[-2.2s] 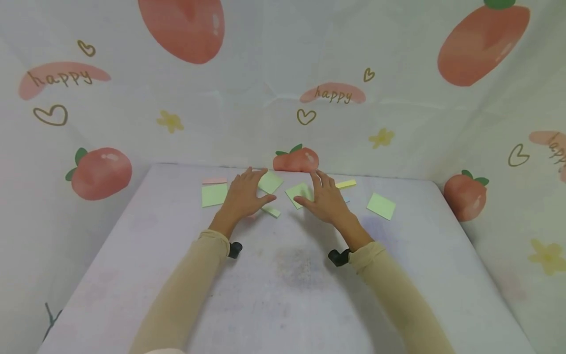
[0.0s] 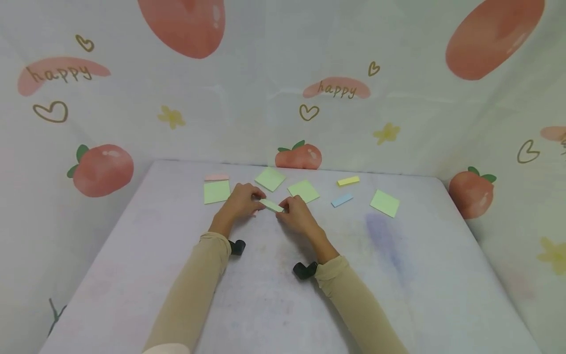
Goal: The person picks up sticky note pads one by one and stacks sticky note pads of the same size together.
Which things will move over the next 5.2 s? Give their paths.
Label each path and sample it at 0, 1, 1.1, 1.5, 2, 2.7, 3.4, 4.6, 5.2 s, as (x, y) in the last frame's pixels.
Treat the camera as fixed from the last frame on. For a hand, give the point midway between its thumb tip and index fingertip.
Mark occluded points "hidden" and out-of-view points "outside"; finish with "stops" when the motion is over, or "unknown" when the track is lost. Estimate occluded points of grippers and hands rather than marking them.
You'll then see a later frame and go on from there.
narrow green sticky note pad: (272, 206) (280, 199) (281, 199) (281, 197) (282, 199) (286, 209) (287, 212) stops
left hand: (262, 203) (270, 199) (270, 200) (270, 200) (271, 202) (274, 209) (274, 213) (247, 203) (231, 208)
right hand: (276, 212) (286, 201) (287, 201) (288, 200) (288, 203) (292, 213) stops

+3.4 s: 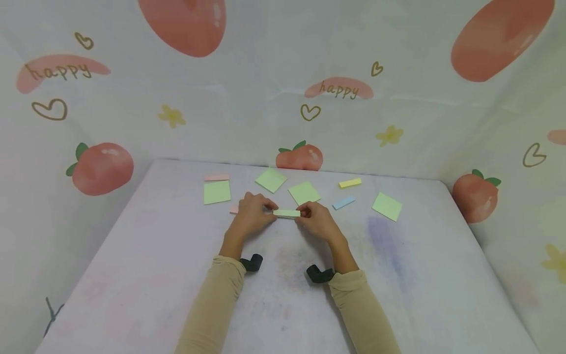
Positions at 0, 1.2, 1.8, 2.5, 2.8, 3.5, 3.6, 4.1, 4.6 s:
narrow pink sticky note pad: (241, 211) (241, 211) (241, 211) (244, 211) (245, 208) (263, 199) (268, 200) (282, 206) (284, 205)
left hand: (274, 214) (247, 204) (231, 208) (232, 212) (232, 210) (249, 202) (255, 203) (269, 207) (272, 207)

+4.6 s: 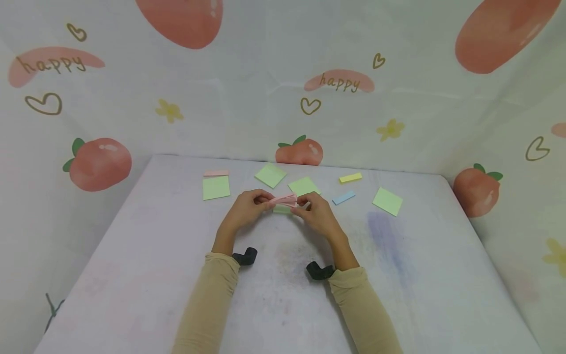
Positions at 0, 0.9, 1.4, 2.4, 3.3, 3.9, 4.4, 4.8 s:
right hand: (291, 208) (295, 211) (295, 213) (295, 212) (301, 207) (326, 195) (345, 192) (346, 195)

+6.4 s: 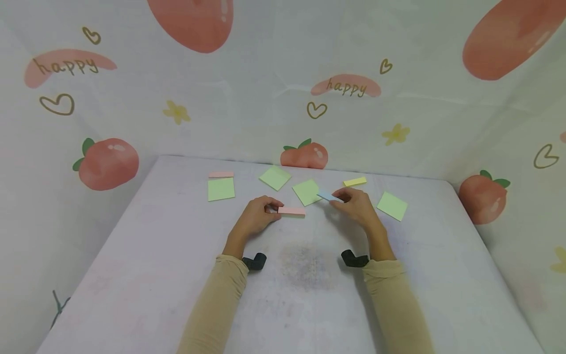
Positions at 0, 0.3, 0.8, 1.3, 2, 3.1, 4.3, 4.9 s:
narrow blue sticky note pad: (331, 198) (318, 197) (304, 199) (298, 203) (297, 205) (292, 203) stops
right hand: (331, 201) (319, 200) (303, 201) (297, 205) (298, 207) (293, 205) (295, 204) (298, 204)

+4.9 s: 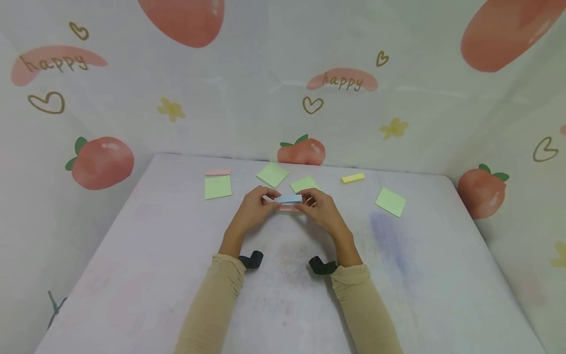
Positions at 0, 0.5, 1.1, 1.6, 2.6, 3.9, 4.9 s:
right hand: (295, 201) (295, 208) (296, 211) (295, 212) (309, 199) (349, 178) (349, 186)

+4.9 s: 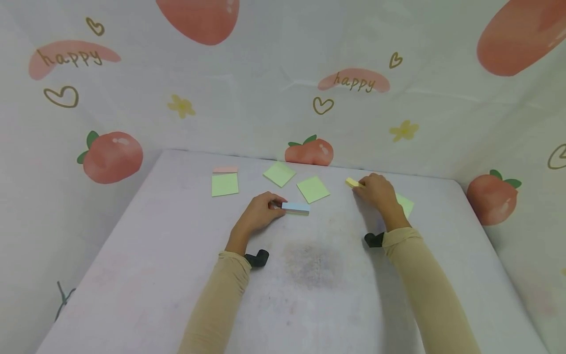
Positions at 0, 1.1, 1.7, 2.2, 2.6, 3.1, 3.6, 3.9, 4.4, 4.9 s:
narrow yellow sticky note pad: (356, 184) (321, 188) (307, 197) (301, 199) (300, 201) (300, 201) (299, 201) (299, 200) (297, 197) (297, 192)
right hand: (356, 188) (318, 191) (303, 198) (297, 202) (296, 203) (296, 204) (293, 205) (294, 204) (299, 202) (299, 202)

